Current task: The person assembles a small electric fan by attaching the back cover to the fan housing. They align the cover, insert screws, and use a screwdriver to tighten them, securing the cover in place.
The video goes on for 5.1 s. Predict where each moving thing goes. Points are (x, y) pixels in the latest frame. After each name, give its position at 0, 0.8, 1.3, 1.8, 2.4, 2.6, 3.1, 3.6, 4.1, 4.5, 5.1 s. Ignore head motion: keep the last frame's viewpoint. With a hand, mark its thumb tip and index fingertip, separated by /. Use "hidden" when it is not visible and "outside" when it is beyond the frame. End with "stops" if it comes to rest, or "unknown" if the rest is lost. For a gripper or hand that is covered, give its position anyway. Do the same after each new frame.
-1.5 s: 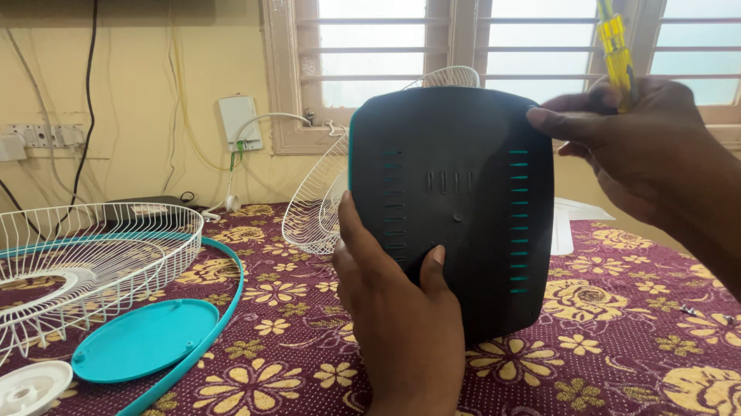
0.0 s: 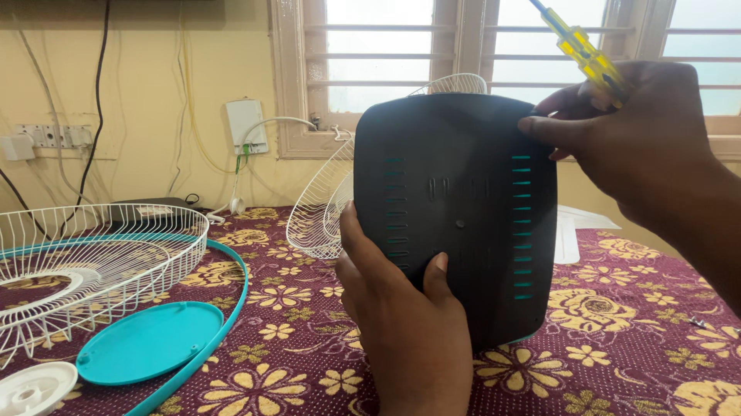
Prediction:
fan base with black vented cover: (456, 220) (457, 224) (465, 218) (470, 225) (469, 227) (467, 228) (464, 230) (463, 232) stops
yellow screwdriver: (581, 51) (611, 38) (678, 49) (688, 49) (692, 65) (666, 80) (613, 75) (625, 75) (724, 81) outside (724, 62)
small black rubber foot: hidden hidden hidden hidden hidden hidden hidden hidden (564, 129) (576, 125) (574, 117)
left hand: (440, 261)/(342, 202) (440, 271)/(346, 215) (448, 235)/(343, 209) (548, 26)/(524, 24) (542, 89)/(527, 84) (541, 97)/(530, 89) (554, 104)/(533, 85) (558, 102)/(527, 86) (551, 109)/(538, 89) (558, 123)/(562, 107) (551, 116)/(552, 107)
right hand: (534, 126)/(549, 117) (541, 126)/(556, 117) (569, 120)/(625, 125) (581, 125)/(629, 123) (578, 130)/(600, 121) (569, 130)/(599, 121) (556, 138)/(575, 129) (562, 135)/(575, 130) (598, 124)/(643, 142) (609, 117)/(600, 136) (609, 112)/(645, 154)

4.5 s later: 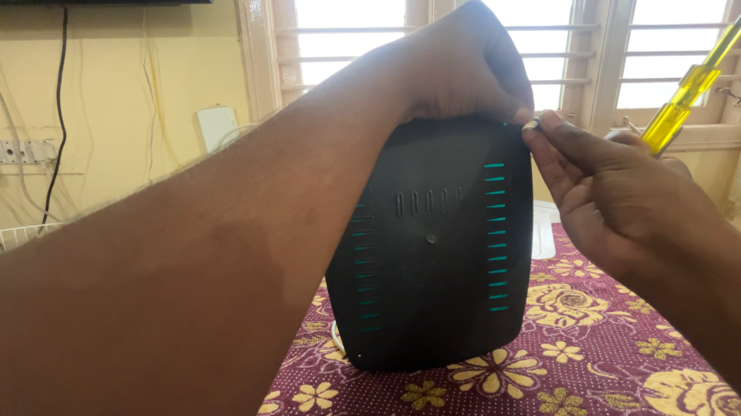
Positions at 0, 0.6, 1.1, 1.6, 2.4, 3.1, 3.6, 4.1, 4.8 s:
yellow screwdriver: (694, 87) (668, 54) (664, 46) (664, 44) (668, 31) (681, 33) (701, 45) (701, 49) (708, 57)
small black rubber foot: (536, 121) (531, 114) (528, 112) (535, 106) (535, 108) (543, 112) (554, 111) (559, 105) (563, 105)
left hand: (519, 120)/(522, 103) (512, 113)/(513, 104) (515, 120)/(515, 104) (517, 115)/(515, 99) (520, 116)/(514, 106) (524, 122)/(523, 105) (536, 114)/(533, 100) (538, 114)/(538, 93) (544, 112)/(544, 92)
right hand: (566, 112)/(559, 131) (564, 107)/(600, 148) (557, 106)/(571, 132) (570, 96)/(624, 123) (552, 109)/(636, 101) (564, 111)/(620, 120) (576, 115)/(654, 121) (580, 109)/(641, 115) (578, 113)/(618, 117)

